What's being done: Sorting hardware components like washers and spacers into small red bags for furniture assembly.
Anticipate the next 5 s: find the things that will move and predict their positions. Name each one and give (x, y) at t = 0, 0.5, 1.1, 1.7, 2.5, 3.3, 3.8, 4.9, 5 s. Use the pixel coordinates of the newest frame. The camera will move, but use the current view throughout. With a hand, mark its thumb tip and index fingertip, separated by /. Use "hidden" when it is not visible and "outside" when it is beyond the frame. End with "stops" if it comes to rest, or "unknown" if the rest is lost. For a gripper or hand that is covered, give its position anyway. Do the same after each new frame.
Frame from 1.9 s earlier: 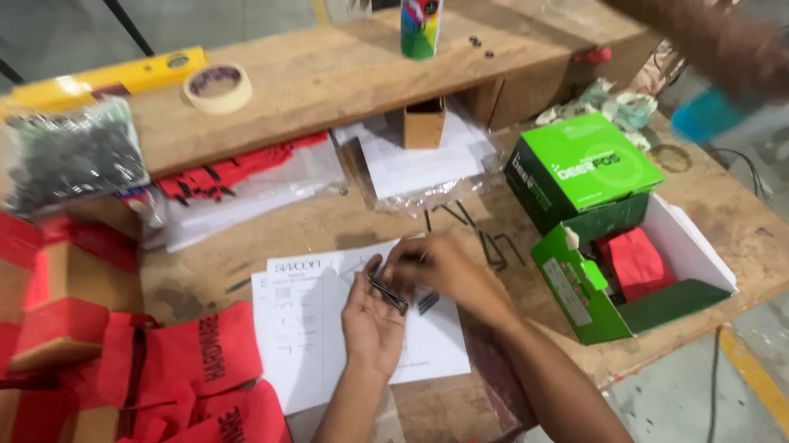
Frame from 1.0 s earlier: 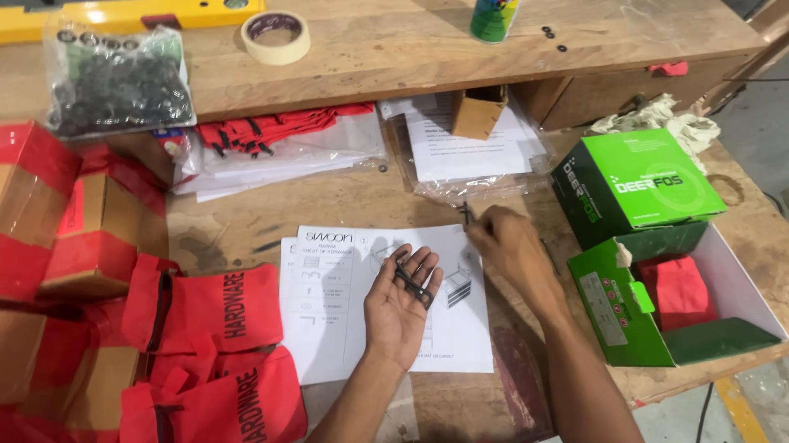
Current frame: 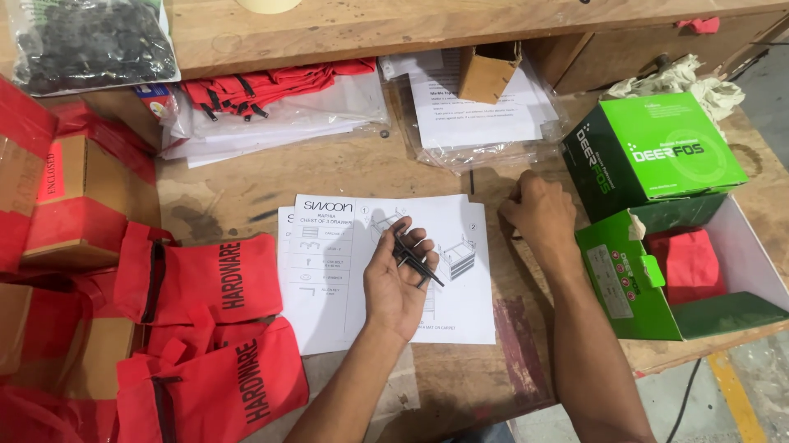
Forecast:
bunch of black Allen keys: (413, 258) (425, 264) (420, 258) (414, 259) (414, 270) (388, 263) (397, 273) (341, 269) (335, 264)
small brown cardboard box: (488, 73) (488, 73) (488, 73) (488, 73) (480, 78) outside outside (727, 320) (738, 311)
left hand: (385, 233)/(407, 225) (395, 232)/(423, 224) (381, 230)/(411, 221) (377, 229)/(407, 222) (388, 235)/(405, 228) (371, 235)/(394, 231) (375, 245)/(399, 250) (320, 249)/(342, 249) (315, 250)/(336, 247)
right hand: (507, 207)/(519, 200) (445, 218)/(449, 206) (463, 215)/(465, 211) (496, 204)/(507, 208) (483, 88)/(491, 77) outside outside (700, 343)/(694, 342) (709, 339)/(709, 342)

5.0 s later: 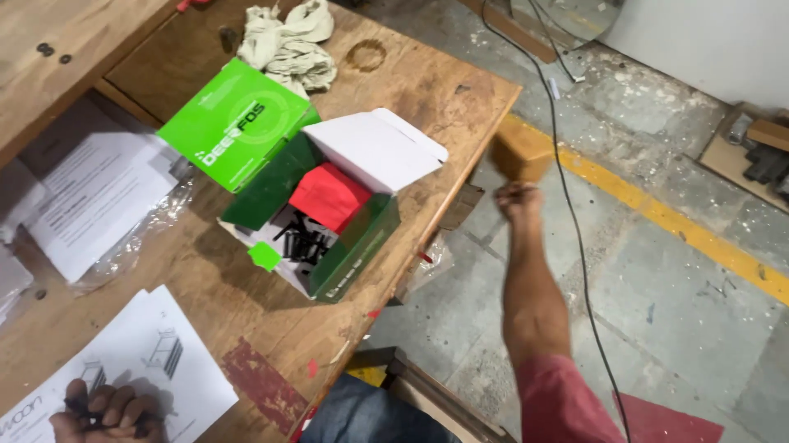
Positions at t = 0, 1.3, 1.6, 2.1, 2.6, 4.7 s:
bunch of black Allen keys: (99, 416) (93, 395) hidden hidden hidden outside
small brown cardboard box: (521, 150) (625, 169) (512, 144) (505, 145) (567, 168) hidden
left hand: (61, 425)/(81, 406) (59, 400)/(80, 385) (58, 387)/(78, 400) (49, 403)/(67, 380) (23, 393)/(59, 376) (17, 398)/(38, 370)
right hand: (523, 185)/(524, 187) (585, 188)/(588, 187) (504, 182)/(508, 179) (506, 180)/(509, 183) (535, 183)/(537, 191) (519, 240)/(517, 231)

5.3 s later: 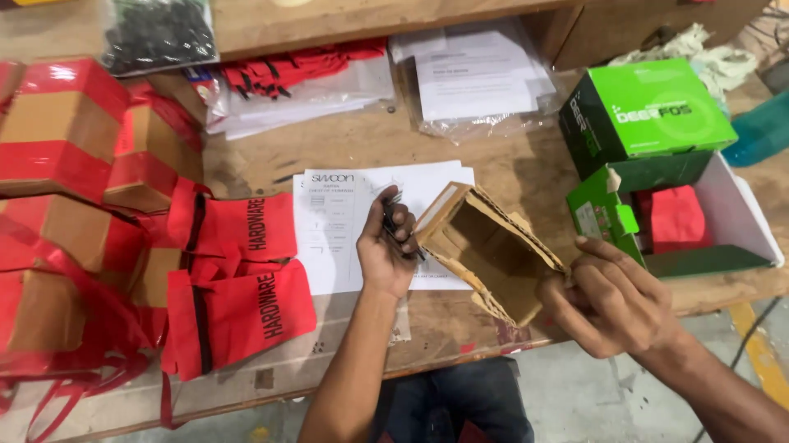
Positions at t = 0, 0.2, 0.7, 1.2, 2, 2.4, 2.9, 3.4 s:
bunch of black Allen keys: (397, 231) (385, 227) (471, 187) (543, 157) (583, 186) stops
small brown cardboard box: (491, 255) (482, 245) (510, 230) (533, 234) (513, 225) (529, 209) (535, 142) (535, 142)
left hand: (375, 203)/(393, 192) (362, 202)/(380, 190) (448, 142)/(465, 136) (548, 159)/(528, 157) (547, 197)/(553, 189) (529, 207)/(541, 192) (427, 231)/(446, 218) (369, 247)/(410, 223)
right hand: (572, 266)/(550, 277) (551, 264)/(533, 270) (552, 261)/(538, 247) (575, 260)/(565, 232) (567, 264)/(562, 230) (558, 256)/(569, 230) (600, 190)/(609, 135) (368, 331)/(359, 258)

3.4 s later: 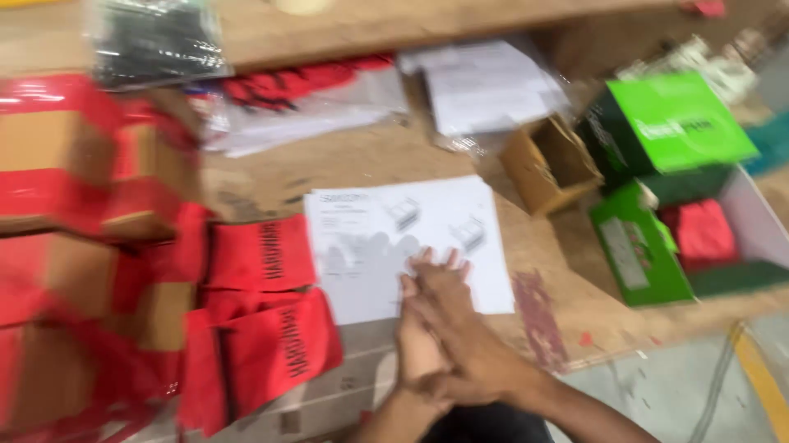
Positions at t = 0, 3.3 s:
green Deerfos box with red pouch and bolts: (684, 237) (701, 267)
left hand: (406, 285)/(444, 257) (422, 389)/(413, 393)
right hand: (412, 377)/(403, 300) (725, 332)/(720, 306)

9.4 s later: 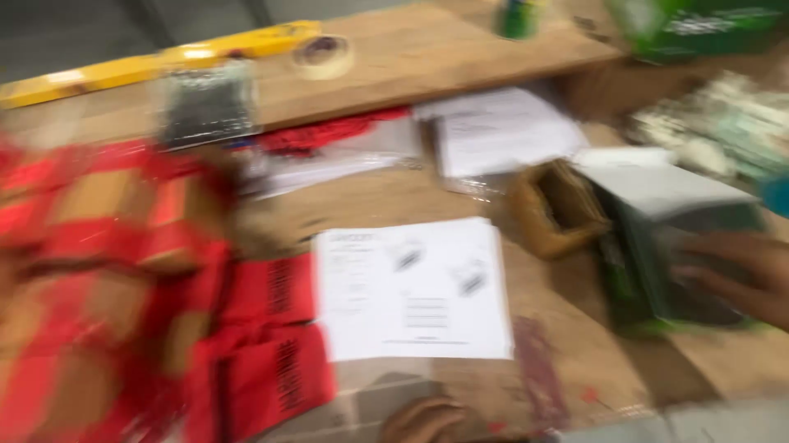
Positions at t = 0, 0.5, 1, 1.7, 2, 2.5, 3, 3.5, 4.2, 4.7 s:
green Deerfos box: (672, 252) (688, 249) (688, 249) (688, 249) (688, 249) (778, 356) outside outside outside outside
clear plastic bag of small black hardware: hidden (693, 250) (728, 242) (541, 378) (523, 373) (492, 350) (498, 354) (495, 356) (636, 272) (638, 257)
right hand: (704, 281)/(694, 236) (698, 288)/(687, 215) (766, 238)/(743, 221) (576, 391)/(564, 366) (625, 397)/(622, 313) outside outside outside (617, 288)/(625, 264) (677, 295)/(674, 253)

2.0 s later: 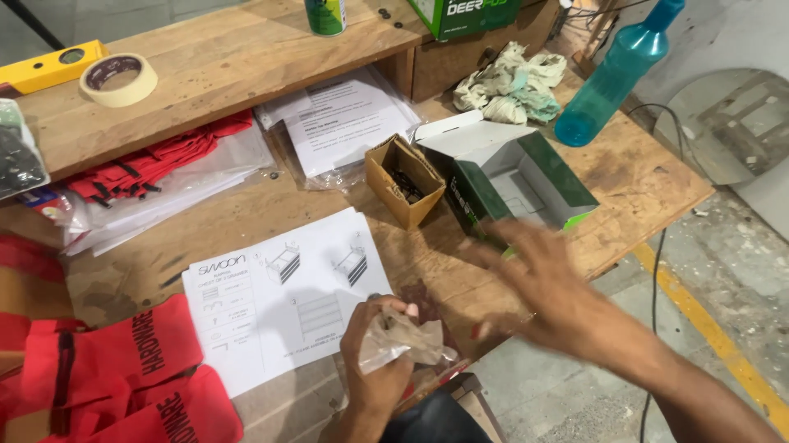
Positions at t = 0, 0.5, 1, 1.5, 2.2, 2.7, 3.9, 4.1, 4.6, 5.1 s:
green Deerfos box: (512, 185) (580, 254) (772, 199) (662, 148) (633, 158) stops
clear plastic bag of small black hardware: (404, 342) (378, 330) (383, 331) (382, 335) (480, 218) (481, 205) (486, 192) stops
left hand: (421, 320)/(397, 305) (398, 306)/(386, 303) (405, 306)/(394, 306) (409, 308)/(396, 303) (456, 256)/(415, 205) (451, 255)/(430, 217) (458, 269)/(451, 234) (460, 276)/(466, 251) (464, 282)/(467, 269) (458, 285)/(471, 267)
right hand: (485, 329)/(463, 259) (624, 320)/(607, 308) (707, 229)/(726, 233) (628, 170)/(649, 152) (470, 236)/(472, 213) (514, 227)/(504, 194) (502, 164)/(507, 156) (502, 170)/(513, 151) (481, 225)/(481, 212) (480, 236)/(472, 207)

